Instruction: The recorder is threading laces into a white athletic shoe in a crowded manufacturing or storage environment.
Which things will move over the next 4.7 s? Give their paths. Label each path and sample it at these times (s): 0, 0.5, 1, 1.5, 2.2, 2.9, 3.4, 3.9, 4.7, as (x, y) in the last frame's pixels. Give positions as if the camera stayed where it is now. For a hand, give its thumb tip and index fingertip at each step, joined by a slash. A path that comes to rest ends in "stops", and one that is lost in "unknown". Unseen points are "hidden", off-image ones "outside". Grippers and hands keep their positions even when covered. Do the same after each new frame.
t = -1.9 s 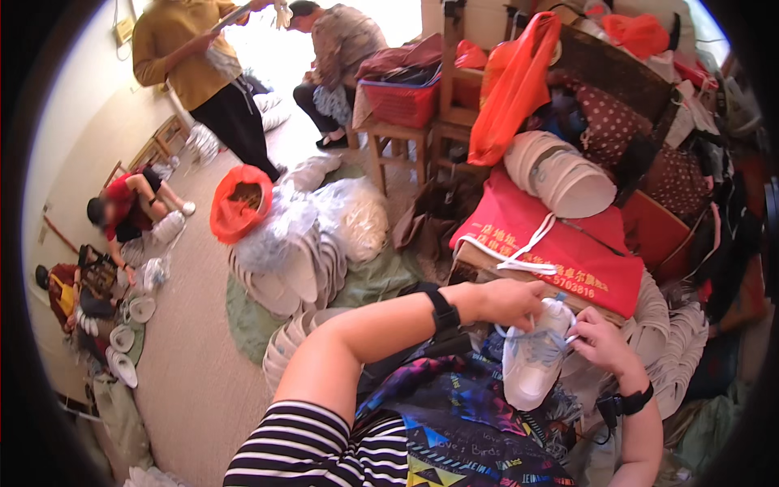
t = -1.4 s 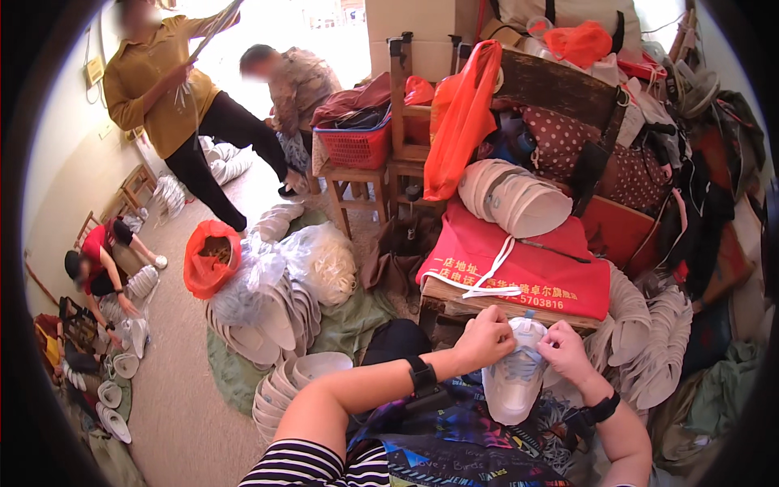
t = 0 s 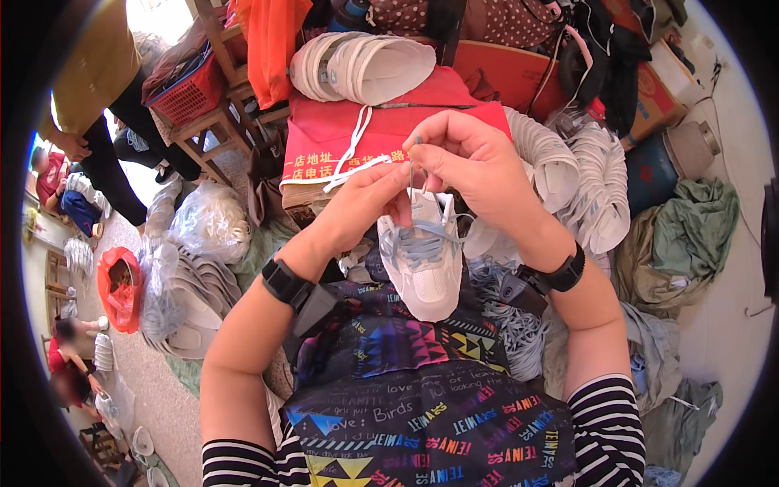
left hand: (406, 167)/(419, 189) (413, 173)/(423, 178) (301, 184)/(316, 186) (307, 187)/(321, 189) (372, 229)/(370, 236) (379, 229)/(368, 235) (382, 230)/(372, 237) (385, 219)/(383, 198) (400, 206)/(388, 197)
right hand: (415, 153)/(412, 149) (441, 140)/(436, 135) (516, 136)/(509, 135) (496, 160)/(489, 156) (457, 221)/(462, 215) (455, 217)/(445, 199) (454, 216)/(445, 207) (455, 211)/(448, 207) (432, 196)/(439, 185)

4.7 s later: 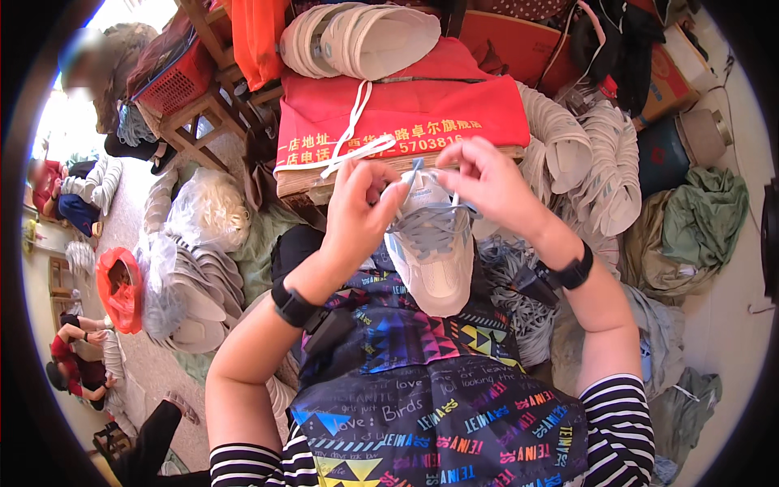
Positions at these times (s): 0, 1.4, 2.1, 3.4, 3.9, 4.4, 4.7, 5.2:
white sneaker upper: (431, 246) (429, 243) (431, 244) (431, 288) (442, 319) (439, 335) (441, 327) (441, 313)
white sneaker upper: hidden hidden hidden (357, 201) (436, 227) (434, 238) stops
left hand: (405, 191)/(392, 181) (388, 264)/(386, 234) (381, 275)/(367, 240) (329, 251)/(300, 225) (368, 196)/(387, 158) (423, 198)/(412, 152) (424, 194)/(403, 160) (422, 195)/(396, 168)
right hand: (441, 180)/(449, 168) (501, 191)/(493, 196) (468, 221)/(471, 200) (444, 181)/(414, 172) (477, 250)/(459, 245) (473, 175)/(480, 169) (449, 157)/(442, 145) (457, 164)/(440, 161)

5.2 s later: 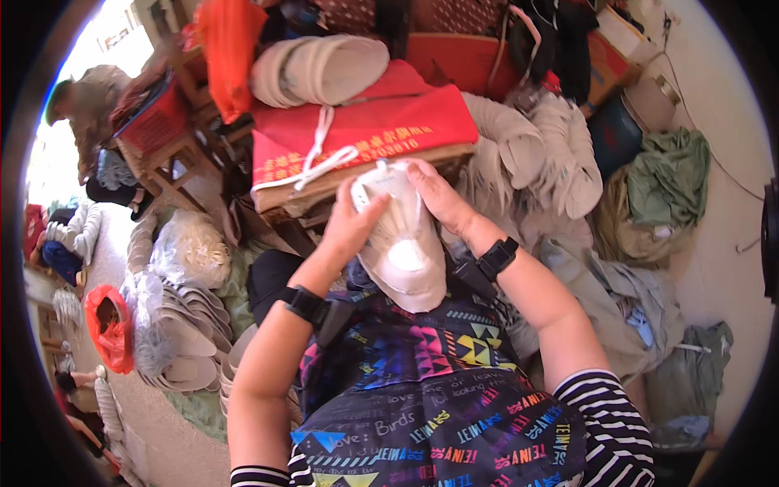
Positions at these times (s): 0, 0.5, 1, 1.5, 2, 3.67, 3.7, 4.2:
white sneaker upper: (400, 231) (394, 233) (393, 229) (408, 203) (408, 203) (392, 234) (391, 234) (391, 241)
gray-blue shoelace: hidden hidden (505, 288) (450, 249) (463, 214) (412, 226) (412, 226) (400, 229)
left hand: (383, 198)/(357, 180) (369, 195)/(349, 178) (360, 195)/(344, 179) (475, 272)/(469, 220) (371, 270)/(382, 284) (398, 262)/(383, 228) (398, 260)/(382, 227) (350, 251)/(360, 230)
right hand: (410, 164)/(395, 166) (503, 288)/(506, 289) (500, 287)/(504, 292) (461, 252)/(456, 257) (538, 167)/(541, 170) (403, 230)/(409, 226) (403, 230)/(409, 226) (415, 221)/(418, 216)

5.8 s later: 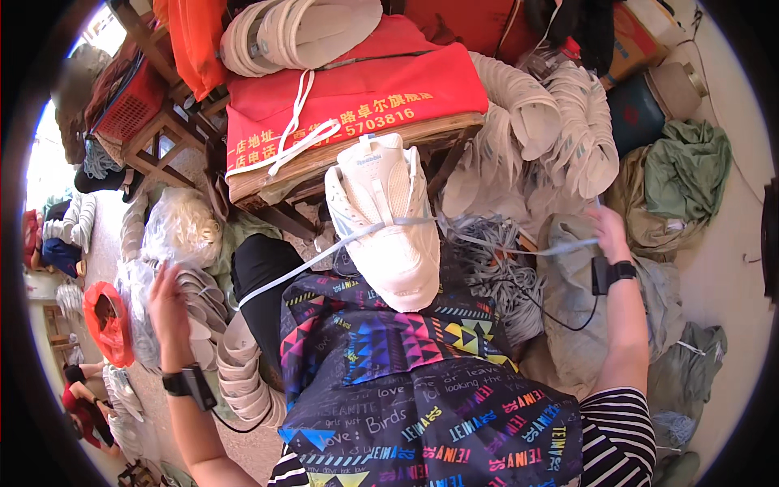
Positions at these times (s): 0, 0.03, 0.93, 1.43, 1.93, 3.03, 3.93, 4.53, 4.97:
white sneaker upper: (387, 222) (387, 222) (359, 163) hidden hidden (383, 222) (384, 220) (388, 221) (390, 219)
gray-blue shoelace: (404, 222) (399, 222) hidden hidden hidden (388, 224) stops
left hand: (165, 275)/(163, 264) (178, 267)/(177, 255) (295, 207)/(298, 194) (327, 218)/(331, 200) (338, 217)/(341, 196) (360, 240)/(361, 249) (366, 241)/(360, 239) (355, 243)/(357, 226) (362, 238)/(361, 227)
right hand: (598, 208)/(594, 205) (585, 203)/(581, 197) (354, 212)/(355, 198) (348, 209)/(354, 197) (352, 206)/(357, 194) (440, 203)/(432, 198) (420, 218)/(418, 233) (410, 227)/(422, 231) (415, 233)/(428, 228)

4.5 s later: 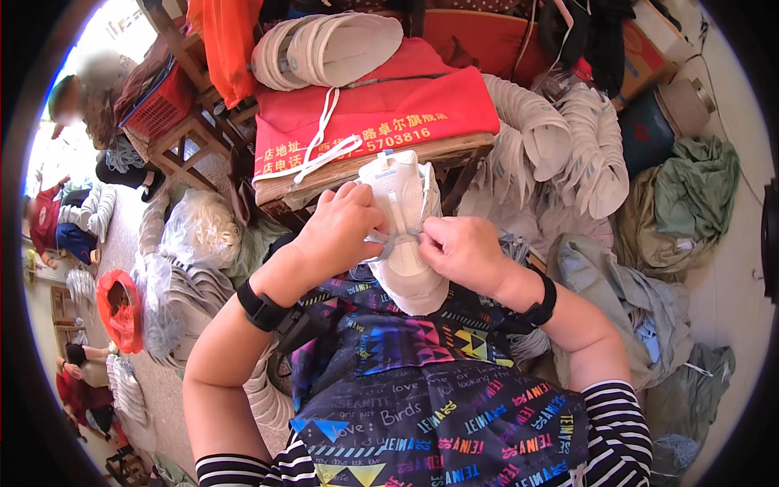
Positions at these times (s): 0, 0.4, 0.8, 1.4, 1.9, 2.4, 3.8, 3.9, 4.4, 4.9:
gray-blue shoelace: (402, 240) (404, 237) (406, 234) (401, 234) (391, 225) (422, 223) (399, 206) (402, 205) (404, 188) (482, 128)
left hand: (373, 250)/(375, 234) (380, 246)/(380, 235) (384, 244)/(382, 235) (389, 232)/(382, 232) (367, 189)/(364, 196) (412, 226)/(417, 190) (395, 208)/(391, 179) (396, 208)/(393, 182) (397, 205)/(398, 175) (432, 252)/(446, 281)
right hand: (425, 238)/(436, 243) (429, 244)/(442, 241) (435, 240)/(425, 212) (433, 243)/(421, 215) (421, 240)/(417, 211) (432, 242)/(435, 213) (408, 199)/(401, 196) (406, 204)/(400, 196) (415, 181)/(410, 175) unknown

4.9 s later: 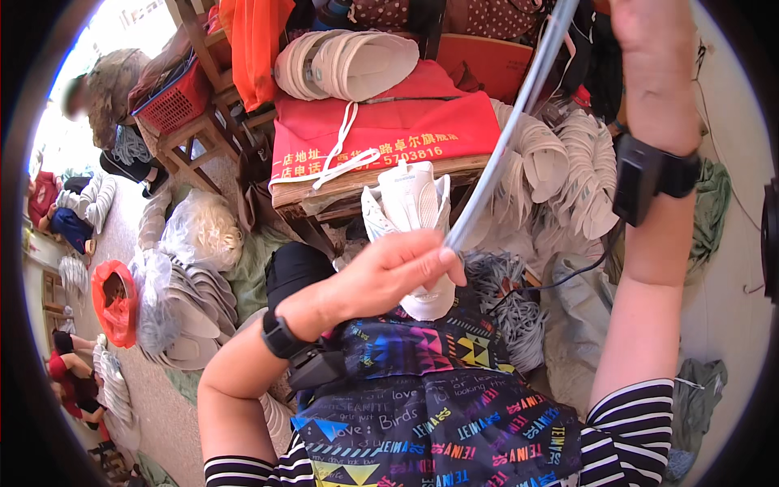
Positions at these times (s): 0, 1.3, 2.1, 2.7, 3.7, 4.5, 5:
white sneaker upper: (411, 225) (410, 241) stops
gray-blue shoelace: (502, 146) (408, 246) (381, 152) (355, 143) (416, 242) stops
left hand: (449, 254)/(458, 282) (382, 268)/(367, 265) outside (200, 46)/(225, 34) (224, 228)/(232, 222) (386, 250)/(386, 260) (385, 247)/(377, 249)

